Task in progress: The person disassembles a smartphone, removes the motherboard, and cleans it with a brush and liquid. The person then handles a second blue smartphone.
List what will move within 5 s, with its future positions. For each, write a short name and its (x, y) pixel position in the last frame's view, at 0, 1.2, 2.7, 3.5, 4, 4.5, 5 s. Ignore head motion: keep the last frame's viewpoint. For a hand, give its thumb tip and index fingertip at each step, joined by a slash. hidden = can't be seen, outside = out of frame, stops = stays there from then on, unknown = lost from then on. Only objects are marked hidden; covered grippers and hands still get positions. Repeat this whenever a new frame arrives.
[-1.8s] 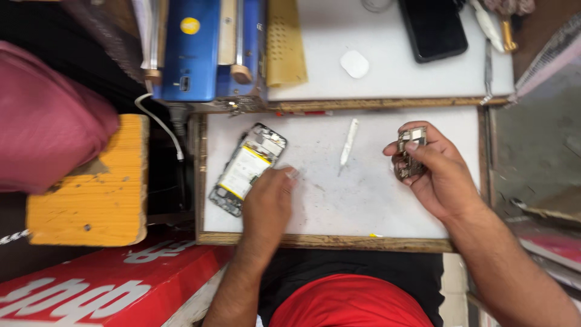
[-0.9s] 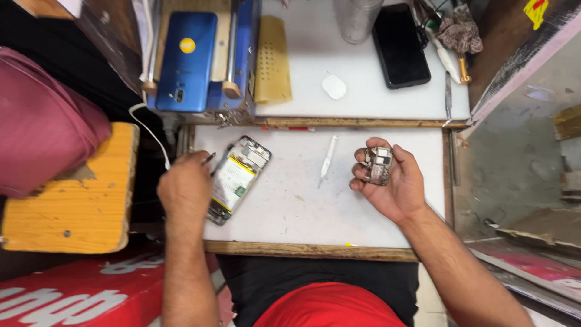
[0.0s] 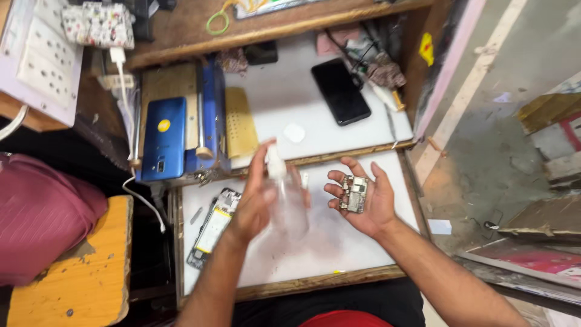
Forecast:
smartphone motherboard: (354, 194) (340, 216) (337, 219) (348, 214) (357, 216) (362, 213) (364, 211)
clear spray bottle: (286, 195) (334, 250) (282, 114) stops
white toothbrush: (379, 91) (379, 91) (379, 91) (276, 203) (328, 238) (345, 236) (351, 241)
left hand: (275, 197)/(272, 145) (347, 260)/(338, 229) (366, 139)/(371, 133) (281, 237)/(269, 234) (323, 265)/(321, 238) (329, 270)/(344, 238) (337, 272)/(349, 238)
right hand: (372, 168)/(344, 165) (364, 183)/(326, 186) (355, 184)/(322, 188) (363, 183)/(341, 189) (370, 188)/(351, 185) (382, 182)/(356, 187) (394, 177)/(361, 186)

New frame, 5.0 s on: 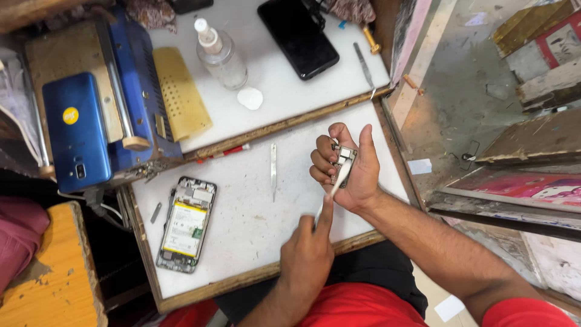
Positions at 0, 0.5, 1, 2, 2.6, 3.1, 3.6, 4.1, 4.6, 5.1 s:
white toothbrush: (330, 196) (330, 207) (330, 198) (322, 184) (326, 178) (336, 199) (337, 206) (337, 198) (339, 187) (334, 184)
left hand: (319, 231)/(329, 196) (326, 228)/(331, 198) (325, 218)/(329, 191) (316, 223)/(317, 198) (317, 220)/(320, 195) (328, 226)/(332, 197) (325, 231)/(334, 194) (325, 226)/(335, 188) (324, 227)/(334, 189) (324, 213)/(330, 174)
right hand: (375, 121)/(338, 135) (381, 121)/(344, 132) (377, 119)/(336, 135) (368, 128)/(333, 141) (376, 133)/(338, 135) (385, 125)/(345, 122) (387, 120)/(343, 113) (389, 117)/(345, 126) (390, 121)/(348, 135) (383, 124)/(340, 133)

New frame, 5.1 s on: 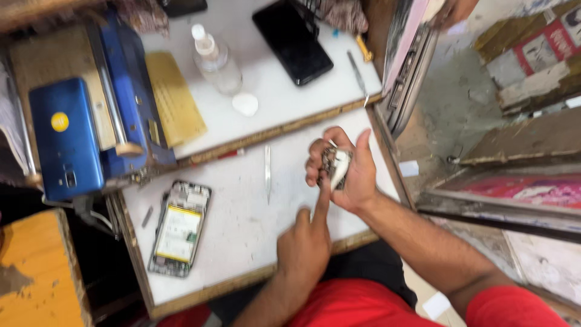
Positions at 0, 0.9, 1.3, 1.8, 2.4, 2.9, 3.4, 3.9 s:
smartphone motherboard: (337, 167) (340, 170) (341, 171) (311, 179) (326, 160) (336, 168) stops
white toothbrush: (329, 192) (335, 213) (289, 205) (285, 172) (306, 187) (331, 202) (317, 193) (307, 190)
left hand: (320, 221)/(324, 183) (318, 237)/(324, 200) (303, 220)/(298, 205) (289, 187)/(286, 176) (301, 199)/(295, 190) (315, 227)/(318, 205) (315, 219)/(317, 187) (312, 214)/(309, 196)
right hand: (374, 133)/(333, 142) (384, 134)/(341, 131) (354, 142)/(346, 129) (341, 153)/(309, 140) (342, 136)/(333, 127) (357, 131)/(346, 142) (372, 128)/(347, 141) (371, 128)/(346, 140)

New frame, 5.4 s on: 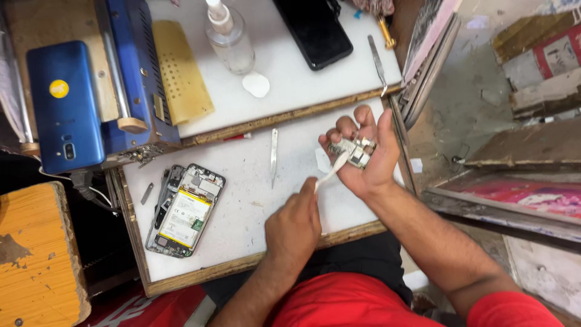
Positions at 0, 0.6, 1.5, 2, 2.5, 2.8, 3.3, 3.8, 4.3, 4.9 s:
smartphone motherboard: (353, 151) (348, 154) (345, 154) (342, 153) (349, 154) (353, 154) (353, 154) (348, 155) (347, 155) (341, 155)
white toothbrush: (321, 181) (322, 176) (337, 183) (335, 185) (329, 183) (313, 172) (319, 180) (339, 187) (334, 182) (338, 187)
left hand: (313, 204)/(311, 185) (315, 197)/(312, 178) (328, 193)/(320, 178) (326, 194)/(320, 187) (323, 194)/(315, 182) (318, 193)/(312, 182) (315, 194)/(309, 180) (327, 193)/(320, 182) stops
right hand: (388, 112)/(360, 127) (387, 114)/(358, 130) (390, 118)/(352, 120) (396, 118)/(351, 119) (397, 114)/(356, 122) (397, 115)/(359, 123) (399, 113)/(361, 123) (398, 116)/(359, 124) (399, 122)/(352, 122) (395, 121)/(347, 120)

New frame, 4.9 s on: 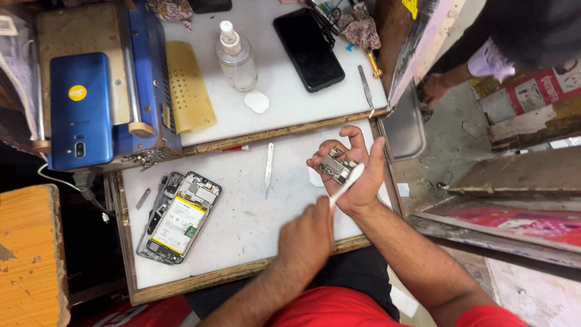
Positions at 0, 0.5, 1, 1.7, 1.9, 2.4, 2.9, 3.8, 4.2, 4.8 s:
white toothbrush: (334, 198) (311, 187) (314, 199) (315, 191) (314, 191) (315, 194) (305, 207) (316, 197) (312, 195) (319, 197)
left hand: (324, 203)/(317, 196) (317, 204)/(310, 201) (308, 208)/(302, 194) (311, 209)/(305, 194) (310, 210)/(305, 197) (313, 211)/(306, 200) (303, 222)/(299, 206) (310, 221)/(320, 189) stops

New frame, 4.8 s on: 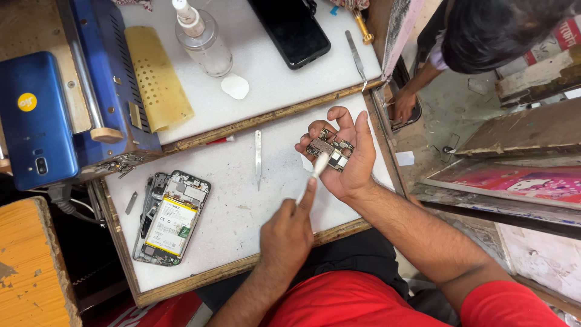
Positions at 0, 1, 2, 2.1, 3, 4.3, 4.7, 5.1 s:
smartphone motherboard: (330, 150) (333, 149) (332, 151) (331, 154) (303, 152) (278, 160) stops
white toothbrush: (308, 184) (318, 190) (300, 184) (276, 186) (219, 186) (215, 199) stops
left hand: (302, 211)/(311, 179) (304, 209)/(314, 180) (297, 209)/(303, 178) (277, 206)/(274, 176) (240, 190)/(233, 186) (259, 176)/(254, 168) (264, 174)/(256, 166) (264, 173)/(256, 166)
right hand: (367, 111)/(333, 118) (370, 109)/(336, 119) (368, 113)/(336, 122) (367, 113)/(338, 120) (304, 132)/(292, 120) (284, 168)/(283, 143) stops

